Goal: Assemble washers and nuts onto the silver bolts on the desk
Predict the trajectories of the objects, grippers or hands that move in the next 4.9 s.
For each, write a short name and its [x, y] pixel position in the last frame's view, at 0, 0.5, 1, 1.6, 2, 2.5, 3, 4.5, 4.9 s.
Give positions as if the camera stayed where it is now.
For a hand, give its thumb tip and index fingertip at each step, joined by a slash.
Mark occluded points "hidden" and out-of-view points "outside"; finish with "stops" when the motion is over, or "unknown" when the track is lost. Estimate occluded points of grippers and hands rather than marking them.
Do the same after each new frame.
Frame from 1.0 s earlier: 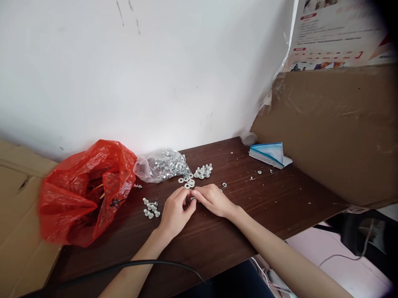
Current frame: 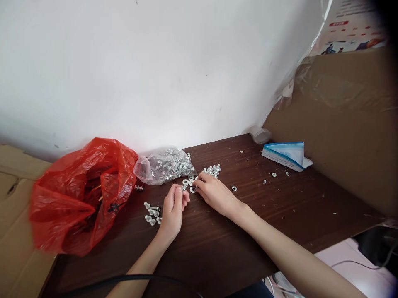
silver bolt: [184, 189] [185, 191] [185, 193] [186, 190] [185, 192] [186, 192] [186, 193] hidden [191, 195]
flat silver washer: [193, 189] [192, 191] [186, 193] [188, 190] [188, 193] [189, 192] [189, 193] hidden hidden
left hand: [181, 186]/[184, 196] [181, 187]/[185, 201] [181, 188]/[182, 209] [187, 193]/[186, 187] [186, 195]/[186, 189] [187, 196]/[184, 191] [186, 196]/[185, 193] [195, 187]/[196, 203] [188, 187]/[187, 206]
right hand: [199, 187]/[196, 191] [192, 188]/[191, 189] [184, 195]/[188, 195] [189, 187]/[189, 188] [188, 192]/[189, 193] [190, 191]/[185, 191] [189, 190]/[190, 196] [195, 189]/[200, 201] [192, 194]/[196, 200]

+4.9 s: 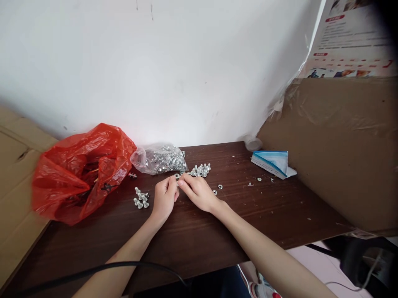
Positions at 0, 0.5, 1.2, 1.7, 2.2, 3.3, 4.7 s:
right hand: [178, 182]/[182, 189] [175, 190]/[176, 184] [180, 189]/[179, 184] stops

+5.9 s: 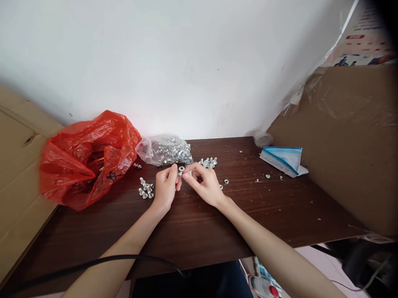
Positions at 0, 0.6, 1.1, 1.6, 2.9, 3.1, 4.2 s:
silver bolt: [180, 175] [181, 174] [184, 173] [187, 172] stops
left hand: [177, 164]/[175, 184] [179, 165]/[178, 184] [183, 167]/[181, 186] [192, 174]/[190, 168] [192, 174]/[189, 173] [190, 174]/[190, 173] [189, 168]/[187, 180]
right hand: [184, 175]/[185, 177] [181, 180]/[182, 171] [181, 177]/[185, 187] [192, 165]/[197, 179] [191, 164]/[198, 180] [190, 166]/[196, 180] [202, 157]/[202, 175]

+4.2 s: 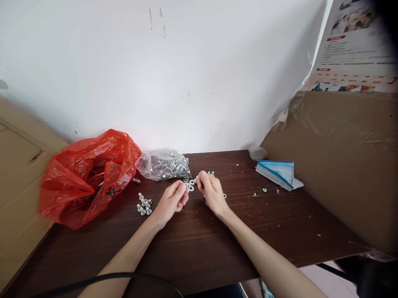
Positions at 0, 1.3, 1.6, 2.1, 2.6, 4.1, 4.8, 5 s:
silver bolt: [186, 185] [191, 197] [190, 196] [190, 196] [191, 196] [193, 198] stops
left hand: [188, 183]/[186, 195] [193, 198]/[194, 199] [193, 198]/[194, 198] [196, 201]/[196, 192] [195, 200]/[196, 191] [195, 200]/[200, 194] [197, 202]/[196, 199] [197, 203]/[195, 199]
right hand: [200, 173]/[201, 190] [194, 173]/[193, 189] [194, 172]/[191, 187] [196, 171]/[191, 187] [197, 171]/[190, 185] [202, 166]/[197, 180] stops

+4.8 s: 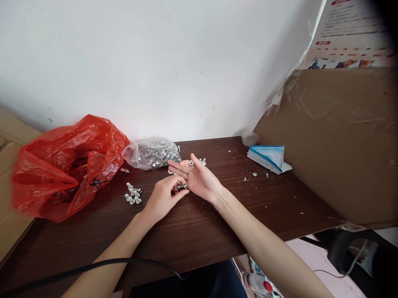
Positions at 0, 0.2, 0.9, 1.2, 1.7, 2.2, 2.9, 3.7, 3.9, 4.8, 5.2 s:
silver bolt: [182, 187] [183, 188] [180, 184] [179, 180] [182, 181] [181, 181] [179, 181] hidden hidden [173, 180] [175, 180]
small silver nut: hidden hidden hidden hidden hidden hidden hidden [177, 198] [177, 198] [177, 177] [176, 178]
left hand: [186, 190]/[185, 187] [187, 191]/[185, 187] [180, 186]/[187, 184] [179, 183]/[186, 181] [180, 183]/[187, 183] [180, 182]/[185, 181] [177, 183]/[180, 171] [174, 184]/[179, 171] [173, 184]/[178, 171] [168, 181]/[173, 171] [170, 181]/[175, 173]
right hand: [190, 152]/[183, 165] [190, 153]/[182, 166] [188, 154]/[178, 169] [190, 153]/[181, 167] [195, 150]/[192, 171] [195, 151]/[197, 170] [183, 173]/[179, 178] [179, 202]/[180, 197] [180, 201]/[179, 198] [180, 180]/[177, 178] [180, 180]/[177, 179]

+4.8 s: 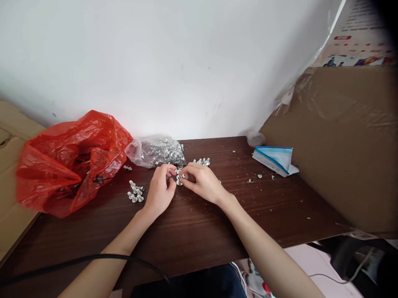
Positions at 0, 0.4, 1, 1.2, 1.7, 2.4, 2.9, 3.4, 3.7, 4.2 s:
silver bolt: [176, 179] [177, 179] [178, 180] [178, 180] [178, 180] [179, 181] [177, 176] [174, 170] [171, 171] [176, 174]
left hand: [170, 180]/[176, 170] [173, 180]/[178, 172] [175, 179]/[179, 173] [175, 180]/[179, 173] [176, 182]/[179, 173] [177, 181]/[178, 170] [177, 179]/[176, 168] [174, 172]/[167, 162] [171, 169]/[161, 160] [177, 176]/[168, 162]

